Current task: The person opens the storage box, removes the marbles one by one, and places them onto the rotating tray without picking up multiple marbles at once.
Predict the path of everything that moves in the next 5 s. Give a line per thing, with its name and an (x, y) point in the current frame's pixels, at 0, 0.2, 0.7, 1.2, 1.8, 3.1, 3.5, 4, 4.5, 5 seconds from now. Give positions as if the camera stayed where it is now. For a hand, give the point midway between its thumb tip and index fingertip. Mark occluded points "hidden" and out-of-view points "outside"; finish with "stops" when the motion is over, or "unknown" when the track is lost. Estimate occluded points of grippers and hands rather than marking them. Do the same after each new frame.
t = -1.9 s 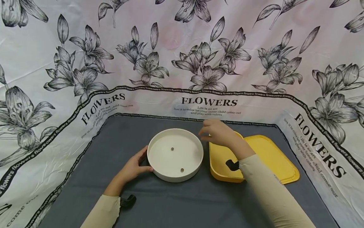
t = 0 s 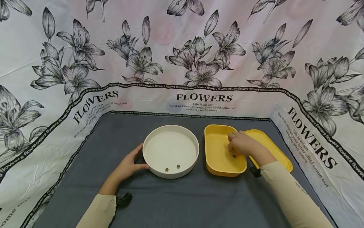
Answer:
blue glass marble: (234, 156) (234, 156) hidden hidden (217, 141) (184, 129) (178, 129) (173, 132) (171, 135) (170, 144)
right hand: (234, 153) (235, 154) (235, 155) (231, 151) (219, 142) (187, 130) (181, 130) (176, 132) stops

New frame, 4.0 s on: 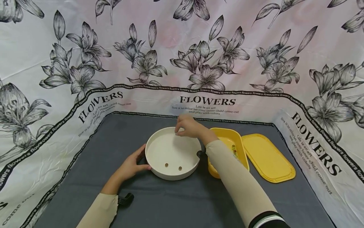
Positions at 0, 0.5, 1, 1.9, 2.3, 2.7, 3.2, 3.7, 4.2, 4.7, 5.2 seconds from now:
blue glass marble: (176, 134) (174, 137) (172, 145) stops
right hand: (179, 134) (176, 137) (179, 136) (197, 135) (206, 134) (215, 136) (224, 141) (231, 149) (236, 156) stops

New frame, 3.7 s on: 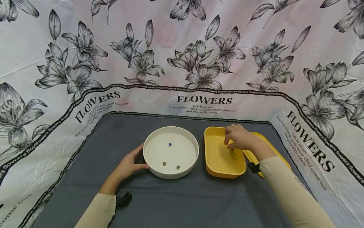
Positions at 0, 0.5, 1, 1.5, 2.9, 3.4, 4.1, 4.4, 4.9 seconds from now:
yellow glass marble: hidden hidden hidden hidden (227, 142) (223, 137) (214, 134) (212, 132) (206, 132)
right hand: (228, 147) (233, 154) (235, 153) (236, 154) (229, 144) (225, 139) (216, 136) (214, 135) (207, 134)

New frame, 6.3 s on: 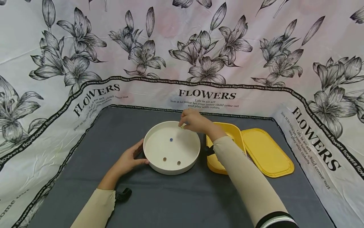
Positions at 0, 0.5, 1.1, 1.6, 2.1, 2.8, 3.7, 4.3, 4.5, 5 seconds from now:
yellow glass marble: (182, 127) (176, 130) (173, 133) (174, 166) stops
right hand: (184, 128) (178, 130) (176, 133) (188, 126) (206, 124) (223, 135) (234, 148) (237, 152) (236, 152) (234, 147)

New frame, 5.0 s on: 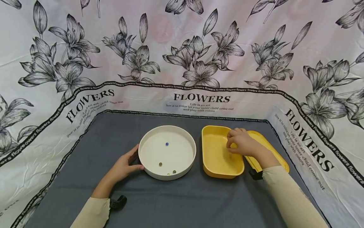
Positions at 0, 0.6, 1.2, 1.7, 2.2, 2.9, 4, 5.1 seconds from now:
green glass marble: (229, 149) (220, 141) (203, 136) (193, 135) (183, 134) (170, 132) (184, 153) hidden
right hand: (230, 150) (222, 141) (207, 137) (196, 136) (186, 134) (173, 131) (192, 125) (219, 130)

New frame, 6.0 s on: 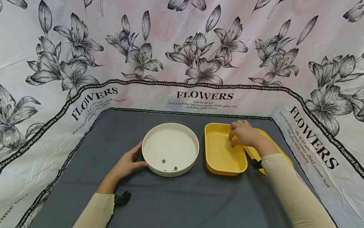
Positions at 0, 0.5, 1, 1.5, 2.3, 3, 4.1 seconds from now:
amber glass marble: (233, 145) (232, 144) (231, 144) (230, 143) (224, 136) (202, 132) (172, 136)
right hand: (232, 142) (235, 145) (233, 146) (231, 143) (227, 137) (205, 133) (176, 137)

